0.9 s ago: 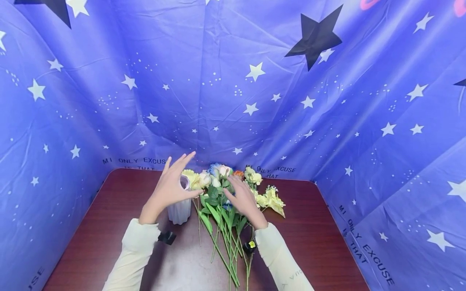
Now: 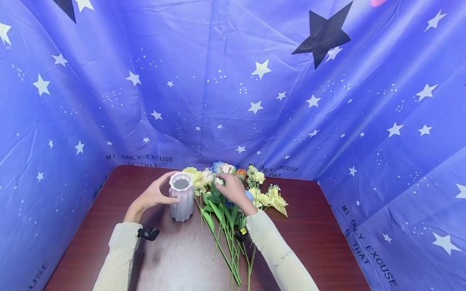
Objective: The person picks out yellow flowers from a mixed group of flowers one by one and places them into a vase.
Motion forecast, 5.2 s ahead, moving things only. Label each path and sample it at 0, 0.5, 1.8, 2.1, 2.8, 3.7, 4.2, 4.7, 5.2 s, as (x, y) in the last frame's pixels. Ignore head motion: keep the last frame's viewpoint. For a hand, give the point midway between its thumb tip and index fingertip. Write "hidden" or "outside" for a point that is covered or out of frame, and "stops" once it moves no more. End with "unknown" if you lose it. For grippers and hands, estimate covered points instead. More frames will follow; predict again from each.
left hand: (185, 187) (175, 196) (177, 198) stops
right hand: (220, 180) (213, 191) (203, 205) (204, 204) (201, 204) (207, 209) (210, 207) (212, 207) (207, 207)

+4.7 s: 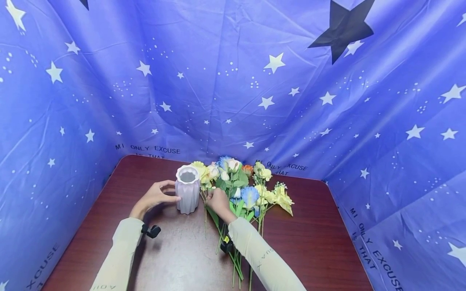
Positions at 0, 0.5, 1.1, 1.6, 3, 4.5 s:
large single-bloom yellow flower: (199, 170) (200, 167) (202, 163) (207, 157) (216, 134) (217, 129)
right hand: (218, 202) (213, 202) (215, 199) (218, 192) (225, 171) (224, 165)

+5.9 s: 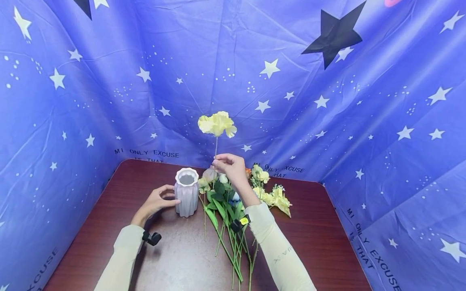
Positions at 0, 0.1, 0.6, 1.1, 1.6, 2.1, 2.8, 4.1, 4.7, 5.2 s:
large single-bloom yellow flower: (217, 124) (216, 122) (209, 118) (209, 118) (209, 116) (208, 117) (201, 118) (183, 134) (174, 139) (171, 146)
right hand: (219, 160) (218, 158) (211, 156) (207, 156) (206, 155) (205, 155) (200, 156) (188, 168) (185, 172) (183, 173)

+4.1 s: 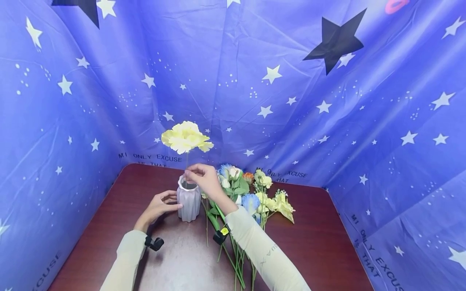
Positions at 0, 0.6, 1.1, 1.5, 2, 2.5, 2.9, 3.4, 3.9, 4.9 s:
large single-bloom yellow flower: (186, 138) (178, 143) (174, 150) (177, 151) (167, 158) (171, 167) (171, 171) (169, 174) stops
right hand: (190, 172) (187, 176) (186, 177) (186, 178) (185, 180) (185, 180) (186, 180) (189, 178) (191, 178) (237, 163)

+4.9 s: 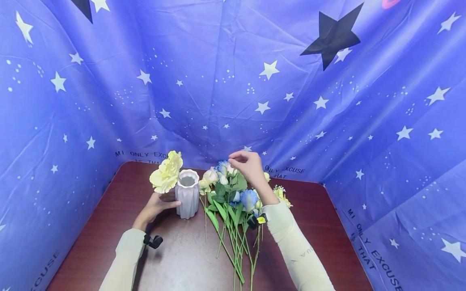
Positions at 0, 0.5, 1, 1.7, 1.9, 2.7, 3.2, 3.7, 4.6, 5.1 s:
right hand: (235, 159) (259, 168) (269, 185) (269, 204) (269, 206) (266, 209) (267, 207) stops

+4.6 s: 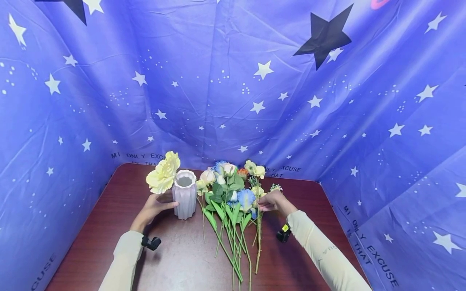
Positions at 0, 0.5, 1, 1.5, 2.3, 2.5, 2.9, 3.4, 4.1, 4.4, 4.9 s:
yellow flower stem with several blooms: (257, 181) (259, 179) (258, 170) (259, 160) (270, 139) (273, 135) (274, 123) (274, 113) (268, 100) (265, 97) (246, 98)
right hand: (263, 204) (263, 203) (262, 196) (263, 188) (269, 171) (271, 168) (267, 156) (260, 147) (245, 132) (240, 130) (228, 133)

